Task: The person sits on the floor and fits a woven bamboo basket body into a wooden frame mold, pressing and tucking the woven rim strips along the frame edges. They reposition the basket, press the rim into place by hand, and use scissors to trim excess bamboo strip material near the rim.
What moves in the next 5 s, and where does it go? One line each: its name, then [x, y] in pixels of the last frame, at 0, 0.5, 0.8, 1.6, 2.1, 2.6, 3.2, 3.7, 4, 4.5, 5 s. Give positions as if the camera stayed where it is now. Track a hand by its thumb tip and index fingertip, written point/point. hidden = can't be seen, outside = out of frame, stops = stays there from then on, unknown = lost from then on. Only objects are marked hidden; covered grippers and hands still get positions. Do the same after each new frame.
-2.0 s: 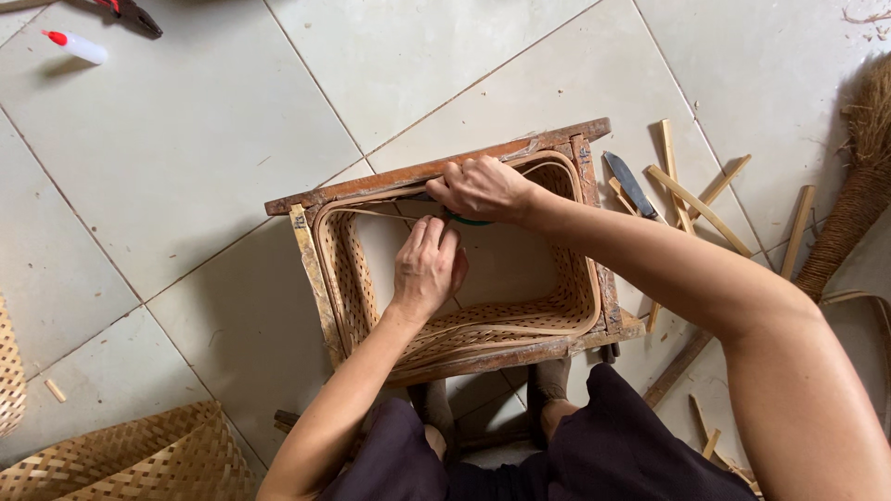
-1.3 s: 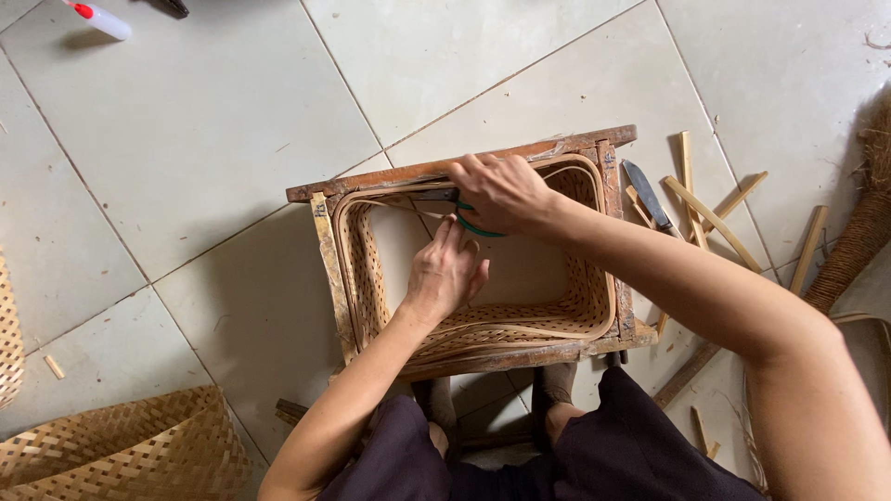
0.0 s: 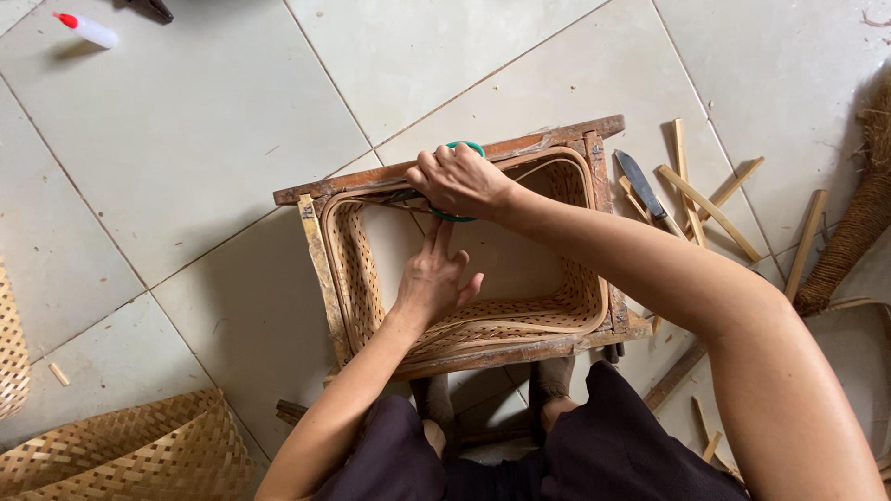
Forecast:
green-handled scissors: [434, 198] [432, 201] [428, 205] [651, 173] [644, 194] stops
woven bamboo basket body: [465, 260] [462, 260] [461, 261] [459, 262] [456, 259] [474, 253] [467, 254] [479, 248] stops
left hand: [476, 273]/[452, 269] [479, 276]/[458, 262] [481, 280]/[461, 261] [458, 199]/[459, 196] [487, 351]/[477, 310] [368, 357]/[372, 358] [456, 375]/[460, 325] [500, 358]/[498, 308] [503, 361]/[505, 310] [501, 368]/[507, 316] [501, 366]/[507, 318]
right hand: [427, 181]/[435, 169] [421, 185]/[427, 172] [413, 185]/[426, 177] [646, 174]/[670, 164] [527, 284]/[521, 274] [488, 331]/[483, 317] [494, 311]/[488, 306] [334, 279]/[366, 271] [337, 283]/[368, 276] [348, 284]/[369, 276] [344, 280]/[365, 279]

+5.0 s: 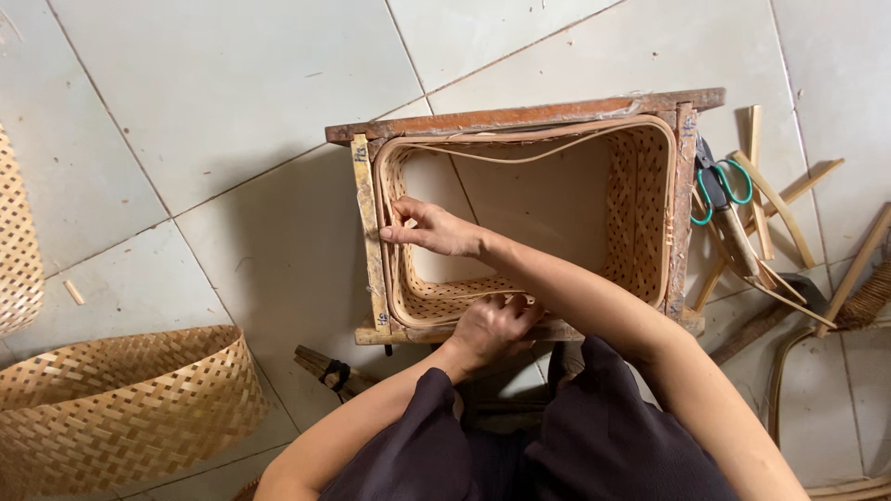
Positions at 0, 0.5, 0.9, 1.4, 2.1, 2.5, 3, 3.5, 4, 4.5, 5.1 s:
woven bamboo basket body: [525, 225] [524, 224] [514, 230] [514, 236] [516, 235] [511, 237] [500, 234] [506, 229] [509, 225] [504, 227] [453, 133]
long curved bamboo strip: [787, 302] [787, 302] [787, 302] [787, 302] [787, 302] [787, 302] [787, 302] [787, 302] [787, 302] [787, 302] [746, 299]
left hand: [528, 343]/[542, 296] [534, 340]/[539, 301] [555, 166]/[528, 101] [555, 168]/[521, 124] [564, 162]/[533, 114] [571, 163]/[533, 126] [549, 176]/[533, 119] [505, 348]/[508, 301] [509, 346]/[510, 303] [498, 345]/[506, 300] [402, 261]/[435, 216]
right hand: [383, 235]/[402, 237] [373, 236]/[404, 233] [380, 251]/[381, 225] [398, 258]/[388, 243] [386, 256]/[382, 244] [390, 262]/[379, 241] [431, 269]/[417, 252] [561, 337]/[537, 302] [564, 334]/[542, 306] [564, 339]/[539, 301] [760, 307]/[780, 287]

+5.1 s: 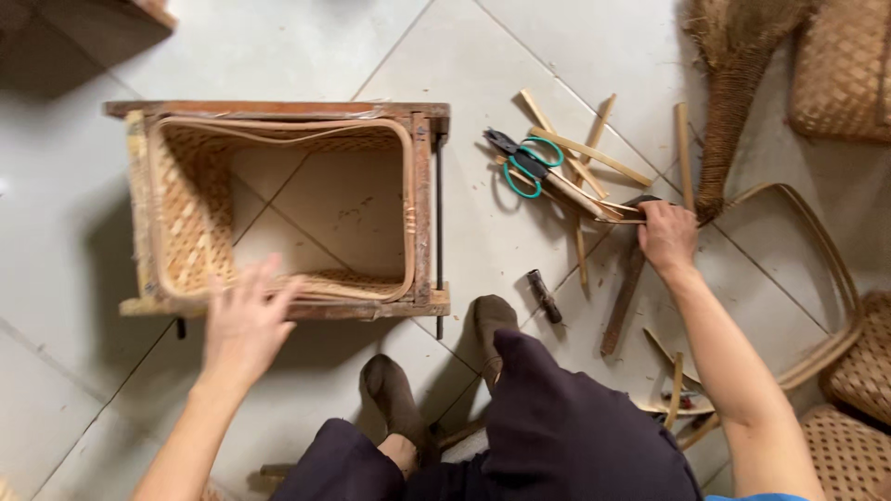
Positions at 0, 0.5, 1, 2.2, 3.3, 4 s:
wooden frame mold: [283, 209] [281, 216] [350, 260] [332, 278] stops
woven bamboo basket body: [283, 209] [284, 196] [363, 241] [331, 279] stops
long curved bamboo strip: [620, 221] [626, 219] [632, 210] [345, 261] [434, 277] [362, 220]
left hand: [294, 331]/[300, 281] [429, 299]/[397, 269] [474, 328]/[452, 326] [228, 237]/[259, 233] [435, 235]/[432, 227] [416, 229]/[411, 215]
right hand: [634, 223]/[637, 199] [642, 216]/[650, 199] [719, 220]/[717, 201] [232, 190]/[256, 210] [225, 159]/[259, 153] [310, 190]/[288, 178]

